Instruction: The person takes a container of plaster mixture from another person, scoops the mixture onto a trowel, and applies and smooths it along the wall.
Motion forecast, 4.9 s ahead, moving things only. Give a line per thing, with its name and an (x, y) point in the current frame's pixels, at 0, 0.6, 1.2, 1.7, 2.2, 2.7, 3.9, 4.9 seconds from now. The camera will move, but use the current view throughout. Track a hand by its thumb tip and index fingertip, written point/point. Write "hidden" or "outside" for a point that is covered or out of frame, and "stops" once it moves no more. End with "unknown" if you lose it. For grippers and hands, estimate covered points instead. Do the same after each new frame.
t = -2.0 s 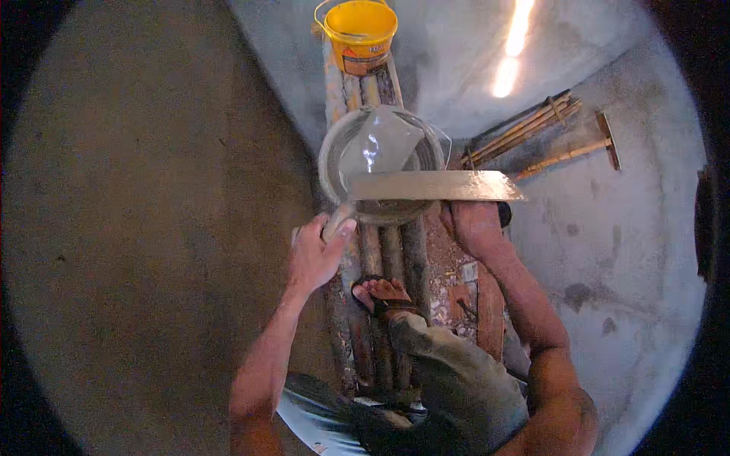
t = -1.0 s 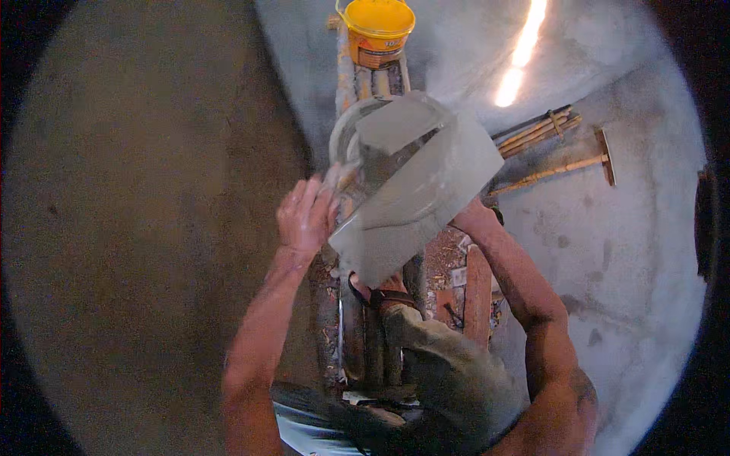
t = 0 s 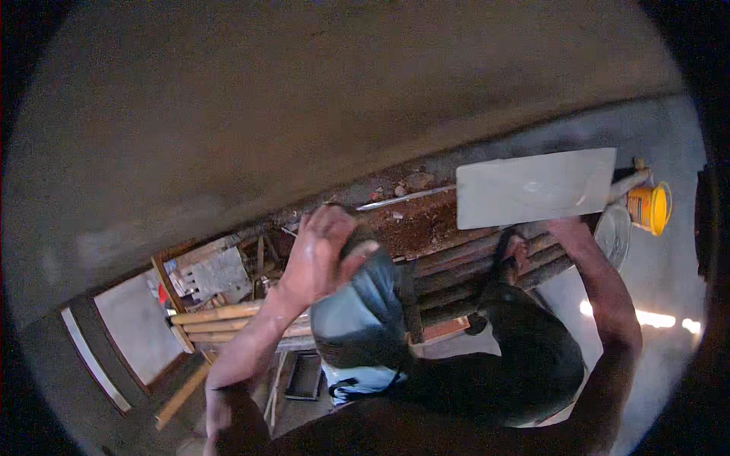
rectangular plastering trowel with black handle: (536, 188) (420, 187) (375, 183) (358, 174) (344, 151) (114, 88) (308, 152) (388, 160)
left hand: (373, 254)/(364, 223) (268, 304)/(259, 300) (293, 304)/(278, 304) (292, 307)/(277, 306) (295, 304)/(279, 304) stops
right hand: (534, 193)/(540, 172) (416, 199)/(409, 182) (375, 194)/(376, 178) (364, 177)/(366, 166) (344, 169)/(359, 162) (214, 166)/(253, 145) (318, 174)/(329, 165) (389, 174)/(400, 168)

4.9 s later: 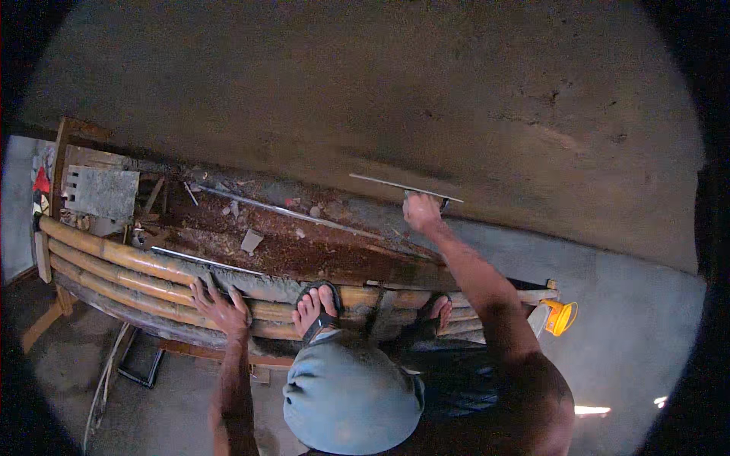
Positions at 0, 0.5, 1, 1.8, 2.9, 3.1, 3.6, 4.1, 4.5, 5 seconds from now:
rectangular plastering trowel with black handle: (407, 189) (370, 107) hidden (395, 162) (607, 335) (569, 363) (514, 385) (506, 376) (520, 384) (504, 351)
small scooping trowel with wooden handle: hidden hidden hidden hidden (521, 334) (521, 334) (521, 326) (524, 316) (521, 321) (534, 329)
left hand: (229, 289)/(206, 279) (228, 291)/(204, 280) (227, 287)/(203, 277) (224, 293)/(197, 286) (520, 316)/(518, 292) (535, 319)/(535, 305) (520, 322)/(519, 319) (522, 314)/(521, 304) (518, 318)/(515, 304) (523, 321)/(525, 309)
right hand: (403, 202)/(410, 203) (380, 150)/(386, 144) (686, 180)/(665, 138) (393, 184)/(398, 181) (593, 336)/(593, 328) (558, 362)/(555, 361) (506, 381)/(503, 380) (498, 374)/(496, 372) (512, 381)/(510, 378) (498, 358)/(502, 357)

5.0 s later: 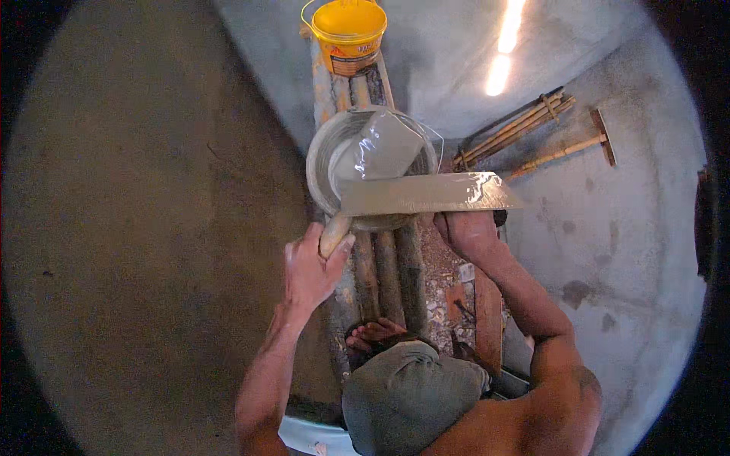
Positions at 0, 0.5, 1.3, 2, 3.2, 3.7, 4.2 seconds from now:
rectangular plastering trowel with black handle: (429, 194) (399, 210) (390, 207) (295, 330) (237, 367) hidden (272, 347)
small scooping trowel with wooden handle: (367, 166) (364, 201) hidden hidden hidden hidden hidden
left hand: (349, 244)/(327, 237) (319, 261)/(308, 237) (357, 253)/(345, 234) outside outside outside outside
right hand: (441, 211)/(442, 193) (405, 213)/(398, 191) (402, 203)/(396, 172) (300, 327)/(284, 321) (247, 372)/(244, 358) unknown

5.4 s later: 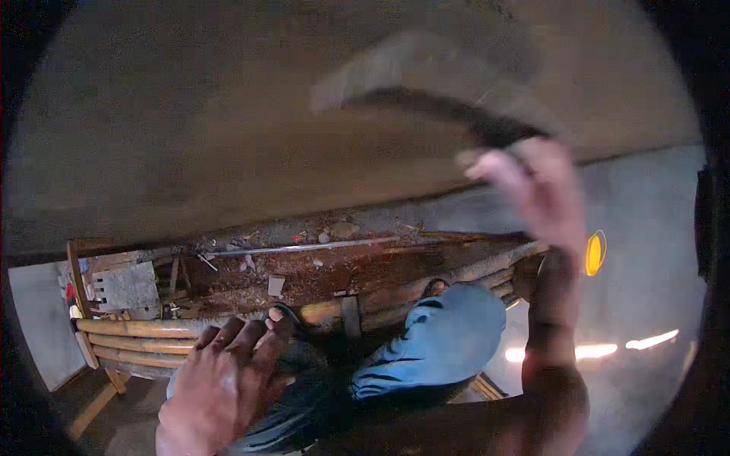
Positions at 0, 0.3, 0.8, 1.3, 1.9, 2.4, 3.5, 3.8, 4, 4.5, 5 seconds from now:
rectangular plastering trowel with black handle: (439, 97) (394, 185) (484, 93) (638, 101) (386, 135) (393, 184) (670, 99) (454, 225) (554, 201) (557, 304) (559, 302)
small scooping trowel with wooden handle: hidden hidden hidden hidden hidden hidden hidden hidden hidden (535, 277) (557, 262)
grey bucket of plaster: (544, 280) (544, 280) (544, 280) (544, 280) (544, 280) (544, 280) (544, 280) (544, 280) (544, 280) (516, 282) (534, 279)
left hand: (277, 398)/(269, 346) (292, 394)/(279, 341) (299, 378)/(294, 323) (281, 406)/(273, 351) (295, 403)/(268, 358) (329, 389)/(303, 343) (305, 362)/(324, 325) (359, 347)/(378, 309) (456, 294)/(473, 271) (526, 287)/(530, 277) (553, 256)/(550, 251)
right hand: (467, 155)/(469, 156) (397, 193)/(399, 195) (496, 129)/(503, 127) (614, 139)/(593, 106) (380, 167)/(369, 155) (400, 193)/(402, 188) (645, 135)/(620, 115) (456, 241)/(456, 234) (554, 245)/(549, 235) (549, 307)/(544, 312) (548, 302)/(549, 300)

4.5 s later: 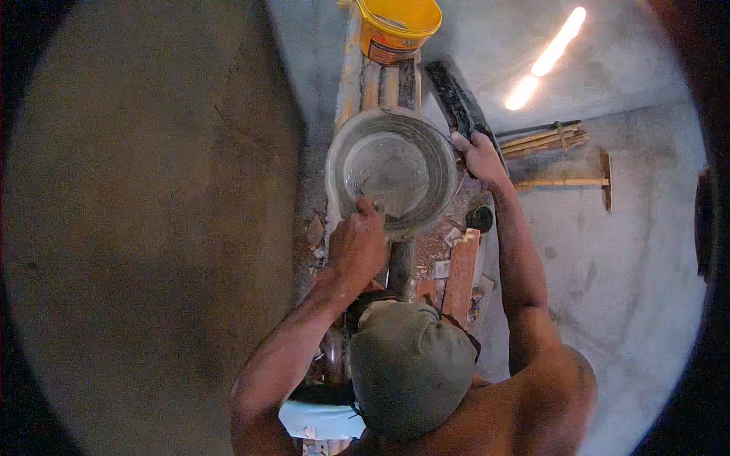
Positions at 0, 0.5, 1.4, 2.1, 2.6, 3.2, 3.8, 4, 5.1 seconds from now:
rectangular plastering trowel with black handle: (462, 112) (456, 119) (470, 171) (414, 220) (416, 220) (465, 183) (450, 149) (410, 125) (257, 240)
small scooping trowel with wooden handle: (374, 198) (376, 161) (386, 187) (412, 197) (389, 184) (369, 193) (371, 117) (371, 122) (372, 150)
grey bucket of plaster: (391, 173) (386, 182) (258, 303) stops
left hand: (379, 232)/(369, 213) (334, 197)/(325, 196) (352, 233)/(328, 224) (334, 258)/(322, 251) (320, 236)/(318, 224) (357, 223)/(365, 223) (374, 156)/(380, 150) (374, 171)/(382, 165) outside
right hand: (457, 136)/(463, 140) (443, 150)/(443, 136) (485, 200)/(486, 187) (422, 227)/(417, 208) (421, 224)/(415, 199) (473, 197)/(474, 173) (474, 162)/(473, 133) (420, 151)/(415, 125) (265, 243)/(254, 232)

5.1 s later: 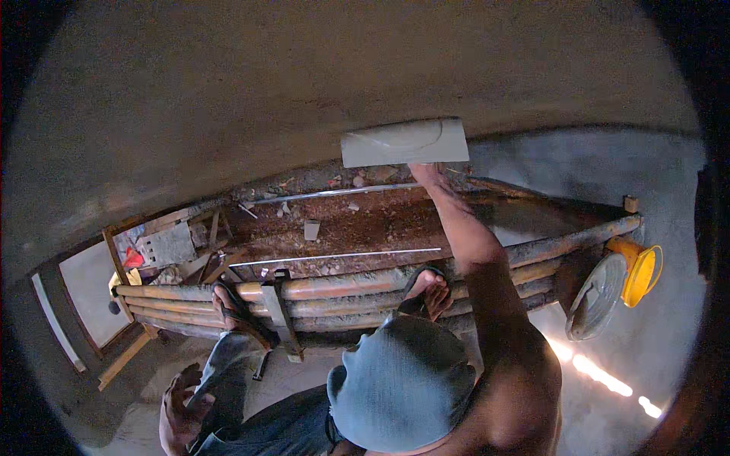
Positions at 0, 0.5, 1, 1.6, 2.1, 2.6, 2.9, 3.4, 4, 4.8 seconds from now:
rectangular plastering trowel with black handle: (405, 142) (401, 126) hidden (390, 143) (349, 96) hidden (426, 151) (413, 107) hidden (578, 109)
left hand: (210, 402)/(196, 372) (213, 402)/(190, 369) (219, 400)/(194, 360) (219, 408)/(192, 370) (219, 406)/(191, 364) (210, 403)/(182, 357) (207, 393)/(175, 346) outside (284, 435)/(253, 400) (259, 404)/(228, 351)
right hand: (405, 152)/(412, 136) (404, 133)/(413, 128) unknown

